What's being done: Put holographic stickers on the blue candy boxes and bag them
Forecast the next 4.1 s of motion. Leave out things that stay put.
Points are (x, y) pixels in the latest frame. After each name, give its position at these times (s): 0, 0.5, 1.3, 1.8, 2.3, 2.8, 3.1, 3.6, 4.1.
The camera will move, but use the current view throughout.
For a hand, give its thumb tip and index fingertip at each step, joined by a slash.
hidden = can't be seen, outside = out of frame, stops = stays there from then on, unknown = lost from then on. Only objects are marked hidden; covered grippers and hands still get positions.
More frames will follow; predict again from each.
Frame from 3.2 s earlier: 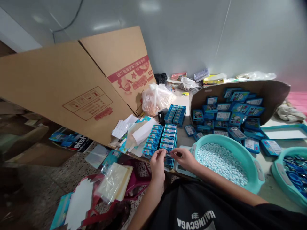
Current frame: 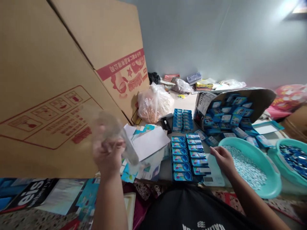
clear plastic bag: (111, 133) (183, 162) (174, 139) (201, 150) (222, 162) (217, 164) (211, 160) (215, 145) (213, 140)
left hand: (123, 138)/(107, 129) (169, 152)/(163, 160) (130, 143)/(119, 143) (182, 148)/(168, 139) (184, 145)/(182, 156) (182, 147)/(178, 150) (175, 142)/(173, 153) (193, 150)/(190, 141) (200, 157)/(201, 151)
right hand: (209, 147)/(215, 153) (201, 147)/(187, 130) (210, 131)/(208, 136) (218, 133)/(215, 146) (219, 142)/(217, 154) (220, 147)/(217, 153) (221, 142)/(216, 154) (214, 142)/(217, 149) (214, 152)/(209, 155)

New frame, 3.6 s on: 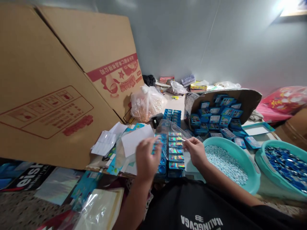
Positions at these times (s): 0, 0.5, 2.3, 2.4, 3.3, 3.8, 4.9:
clear plastic bag: (169, 137) (166, 132) (157, 149) (152, 151) (164, 126) (163, 126) (157, 128)
stacked pack of blue candy boxes: (176, 152) (176, 152) (176, 152) (176, 152) (175, 151) (176, 152) (180, 163)
left hand: (159, 144)/(158, 136) (166, 151)/(169, 146) (151, 156)/(156, 152) (142, 155)/(145, 152) (157, 134)/(159, 131) (153, 135)/(156, 133) (147, 141)/(151, 138)
right hand: (182, 138)/(187, 145) (177, 146)/(177, 150) unknown

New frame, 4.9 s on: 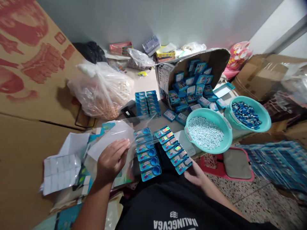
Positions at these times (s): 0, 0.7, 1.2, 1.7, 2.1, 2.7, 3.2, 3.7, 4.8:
clear plastic bag: (134, 128) (146, 140) (156, 137) (156, 136) (154, 134) (139, 121) (130, 120) (160, 105) (160, 118)
stacked pack of blue candy boxes: (173, 150) hidden hidden (198, 155) (198, 158) (203, 153) (211, 149) (204, 152) (185, 163)
left hand: (127, 150)/(132, 145) (144, 151)/(149, 145) (161, 153)/(160, 149) (169, 143)/(168, 143) (168, 143)/(163, 140) (167, 144)/(170, 135) (180, 142)/(182, 137) (181, 142)/(173, 128) (165, 124)/(158, 120)

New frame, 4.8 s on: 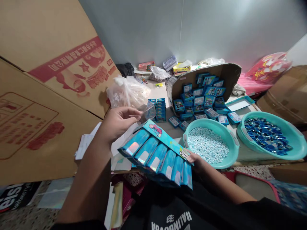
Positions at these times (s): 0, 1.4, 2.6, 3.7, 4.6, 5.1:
clear plastic bag: (141, 114) hidden (140, 113) (124, 113) (121, 115) (134, 121)
stacked pack of blue candy boxes: (158, 155) (159, 157) (160, 155) (157, 153) (154, 149) (163, 146)
right hand: (187, 162)/(176, 153) (181, 157)/(167, 159) (184, 162)/(172, 155) (181, 159)/(168, 152) (177, 157)/(167, 149) (178, 151)/(175, 149)

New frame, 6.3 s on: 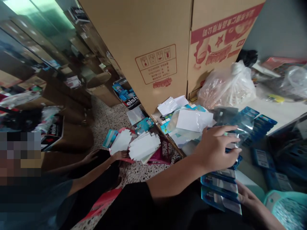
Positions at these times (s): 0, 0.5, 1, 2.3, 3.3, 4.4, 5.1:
clear plastic bag: (233, 125) (225, 123) (225, 124) (225, 126) (224, 128) (227, 133) (231, 134)
stacked pack of blue candy boxes: (222, 176) (223, 161) (224, 165) (218, 165) (216, 164) (220, 166) (225, 162)
left hand: (239, 149)/(243, 144) (217, 143)/(205, 128) (211, 146)/(207, 142) (206, 144)/(205, 137) (208, 144)/(208, 142) (206, 147)/(207, 146) (210, 154)/(209, 148)

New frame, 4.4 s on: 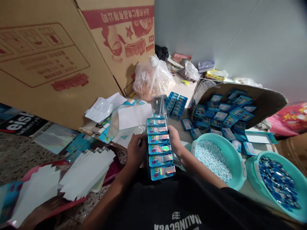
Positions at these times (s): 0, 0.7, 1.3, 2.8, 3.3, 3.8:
clear plastic bag: (157, 118) (158, 118) (155, 125) (152, 130) (151, 119) outside
stacked pack of blue candy boxes: (160, 148) (160, 143) (157, 143) (154, 134) (150, 123) outside
left hand: (145, 138)/(147, 136) (148, 143)/(147, 139) (147, 167)/(145, 143) (143, 162)/(131, 138) (176, 141)/(176, 124) outside
right hand: (166, 130)/(165, 135) (169, 142)/(166, 140) (169, 166)/(165, 142) (165, 166)/(167, 139) unknown

